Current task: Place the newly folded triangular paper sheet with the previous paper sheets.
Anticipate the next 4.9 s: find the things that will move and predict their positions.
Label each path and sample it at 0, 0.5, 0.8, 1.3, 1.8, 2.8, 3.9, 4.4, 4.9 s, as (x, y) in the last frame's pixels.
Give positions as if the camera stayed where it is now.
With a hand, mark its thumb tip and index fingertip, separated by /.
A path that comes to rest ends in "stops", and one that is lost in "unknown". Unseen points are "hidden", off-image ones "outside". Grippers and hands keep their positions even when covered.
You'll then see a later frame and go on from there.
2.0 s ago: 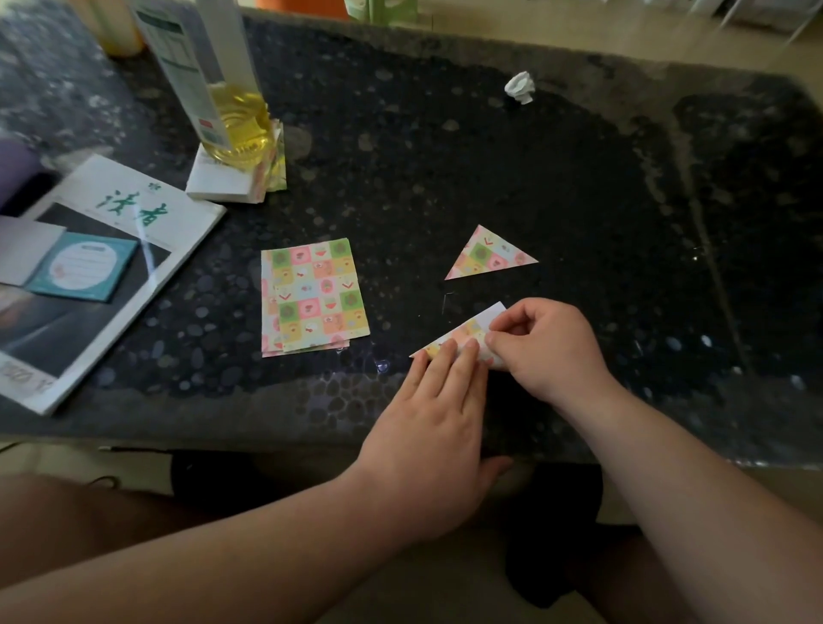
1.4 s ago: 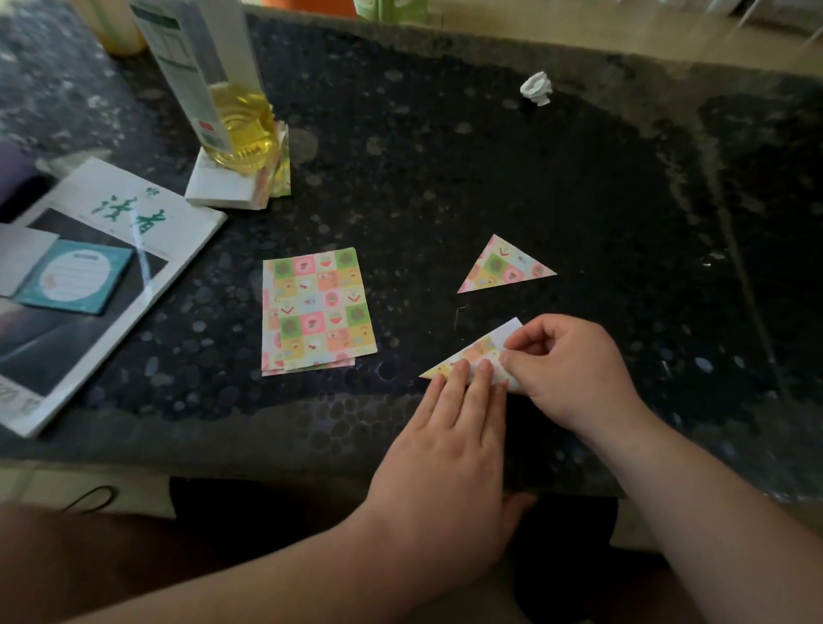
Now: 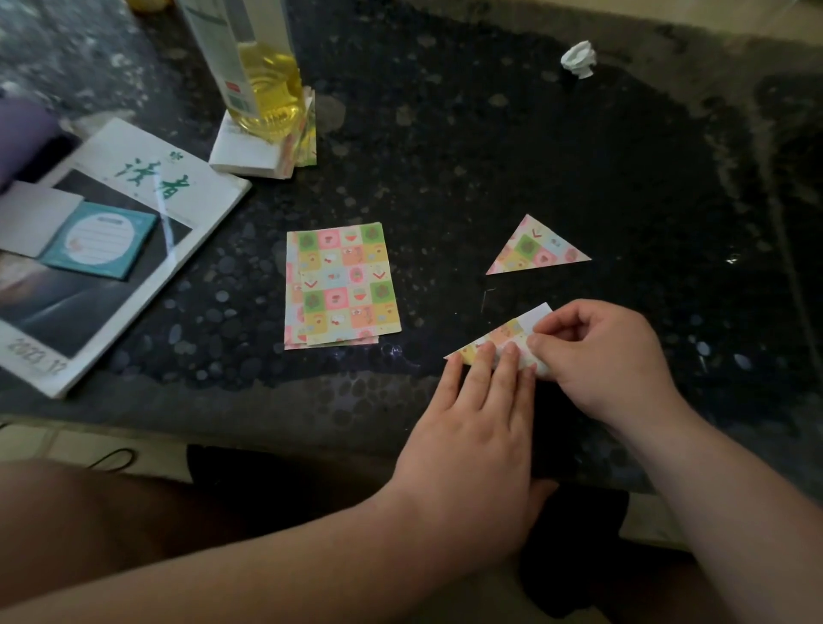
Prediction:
pastel patterned origami paper: (514, 345) (516, 346) (516, 346) (516, 347) (517, 347) (529, 353) (526, 350) (525, 351) (532, 354)
left hand: (559, 465)/(533, 357) (565, 466)/(535, 356) (561, 464)/(533, 356) (567, 464)/(528, 350) (562, 463)/(525, 349) (591, 526)/(588, 381) (577, 491)/(545, 356) (580, 502)/(544, 355) (581, 504)/(545, 358)
right hand: (531, 337)/(534, 332) (536, 339)/(535, 332) (534, 338)/(536, 334) (535, 338)/(537, 334) (533, 338)/(537, 334) (573, 347)/(568, 351) (529, 373)/(565, 365) (532, 375)/(554, 394) (556, 377)/(564, 397)

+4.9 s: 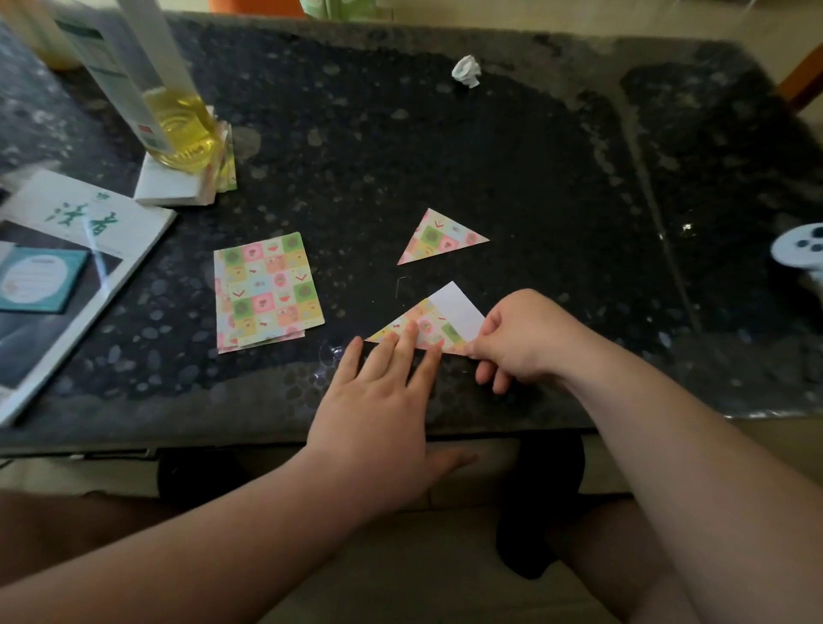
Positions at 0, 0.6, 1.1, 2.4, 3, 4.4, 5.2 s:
pastel patterned origami paper: (436, 324) (437, 324) (441, 326) (441, 319) (432, 323) (438, 325) (419, 329)
left hand: (482, 442)/(444, 325) (484, 437)/(443, 326) (469, 411)/(444, 325) (425, 351)/(408, 356) (365, 349)/(352, 354) (465, 384)/(459, 344) (416, 372)/(416, 362)
right hand: (463, 342)/(472, 359) (461, 351)/(474, 362) (523, 337)/(535, 347) (439, 343)/(462, 360) (437, 345)/(460, 357) (465, 336)/(472, 315) (457, 361)/(448, 361)

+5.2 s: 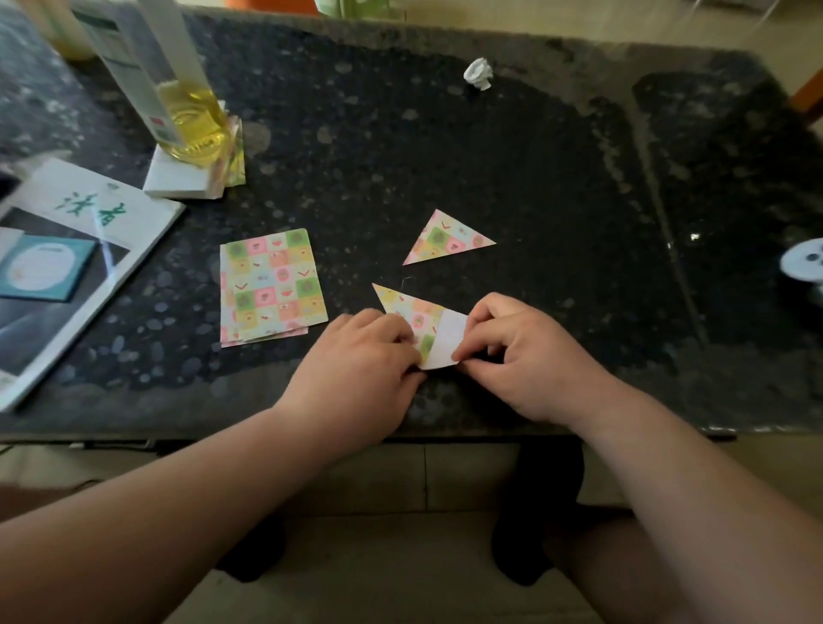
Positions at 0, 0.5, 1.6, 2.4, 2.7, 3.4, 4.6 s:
left hand: (418, 373)/(419, 363) (404, 422)/(422, 362) (401, 434)/(418, 365) (402, 436)/(417, 371) (417, 447)/(420, 368) (420, 452)/(418, 376) (428, 449)/(433, 356)
right hand: (459, 363)/(450, 363) (453, 370)/(453, 367) (448, 368)/(451, 374) (434, 351)/(442, 359) (431, 352)/(440, 359) (446, 350)/(449, 363) (456, 341)/(461, 352)

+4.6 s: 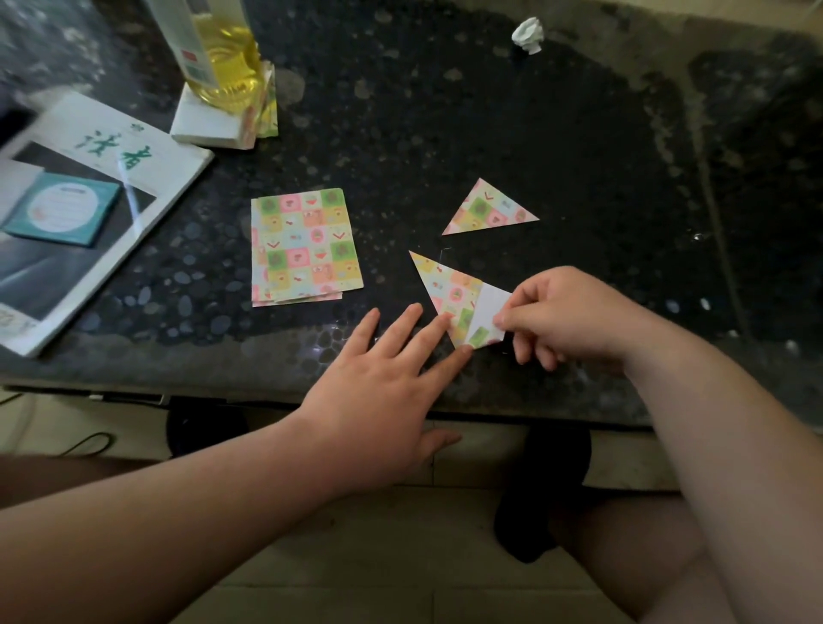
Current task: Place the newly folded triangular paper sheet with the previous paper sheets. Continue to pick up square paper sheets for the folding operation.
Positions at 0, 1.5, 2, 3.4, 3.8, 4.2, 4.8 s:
left hand: (466, 426)/(475, 331) (466, 421)/(466, 331) (463, 422)/(473, 334) (458, 429)/(478, 331) (471, 441)/(478, 340) (483, 434)/(489, 319) (482, 431)/(490, 322)
right hand: (497, 318)/(500, 329) (483, 317)/(484, 338) stops

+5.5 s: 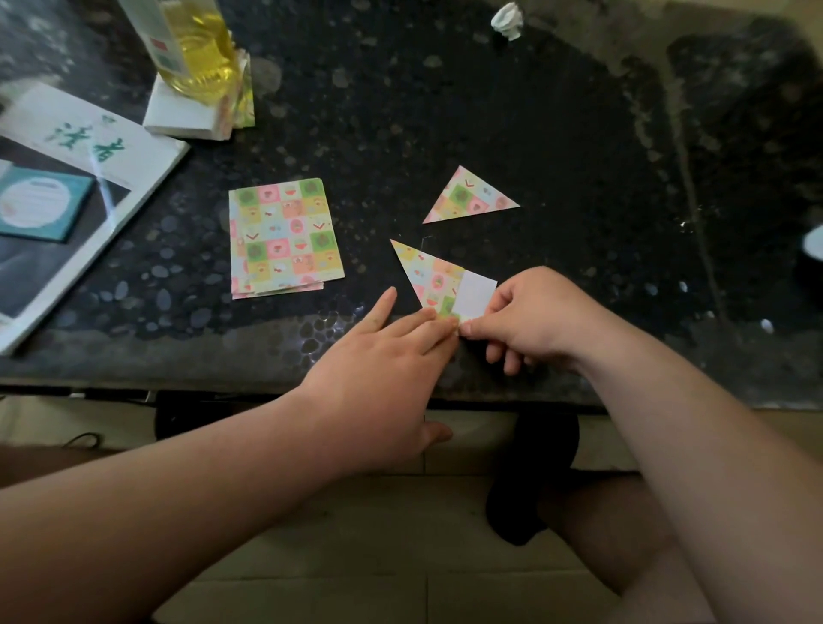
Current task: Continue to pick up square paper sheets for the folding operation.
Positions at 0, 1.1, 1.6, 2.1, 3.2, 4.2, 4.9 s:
pastel patterned origami paper: (445, 286) (446, 288) (448, 282) (464, 238) (449, 264) (441, 272) (433, 294)
left hand: (466, 421)/(475, 312) (460, 412)/(469, 315) (417, 327)/(401, 327) (409, 273)/(409, 283) (394, 269)/(393, 250) (387, 267)/(384, 259) (403, 316)/(409, 307)
right hand: (458, 327)/(481, 333) (498, 284)/(509, 271) (452, 323)/(480, 293) (441, 284)/(437, 268) (466, 281)/(490, 159) (466, 269)/(454, 237) (457, 359)/(433, 323)

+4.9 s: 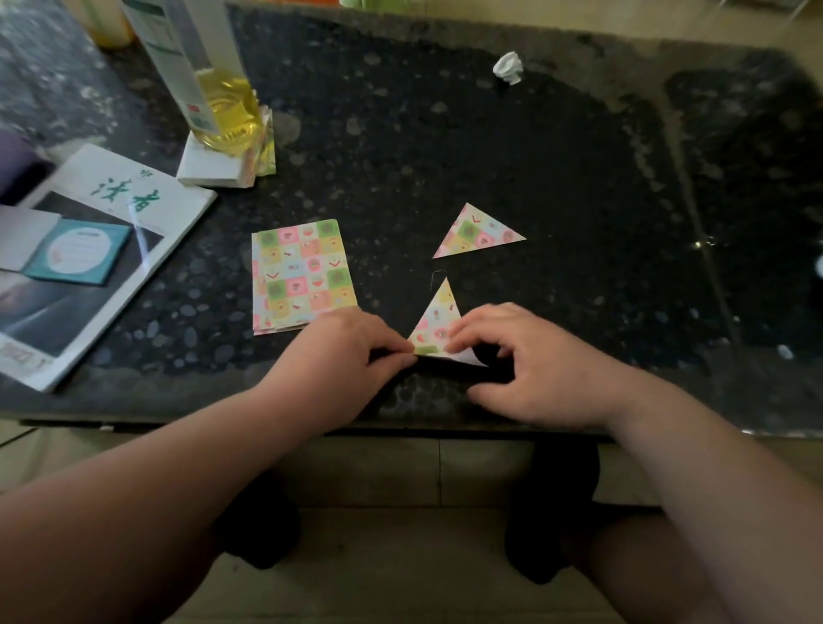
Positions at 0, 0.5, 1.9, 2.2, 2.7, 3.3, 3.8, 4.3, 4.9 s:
left hand: (415, 350)/(421, 340) (414, 352)/(405, 349) (472, 444)/(441, 344) (474, 446)/(449, 348) (474, 451)/(455, 352) (494, 456)/(483, 359) (494, 455)/(478, 356) (497, 455)/(486, 358) (508, 493)/(501, 363)
right hand: (469, 391)/(444, 355) (434, 350)/(435, 337) (435, 315)/(441, 294) (454, 317)/(455, 299) (452, 316)/(455, 301) (461, 327)/(468, 309) (457, 328)/(467, 314) (457, 326)/(464, 315) (466, 328)/(465, 317)

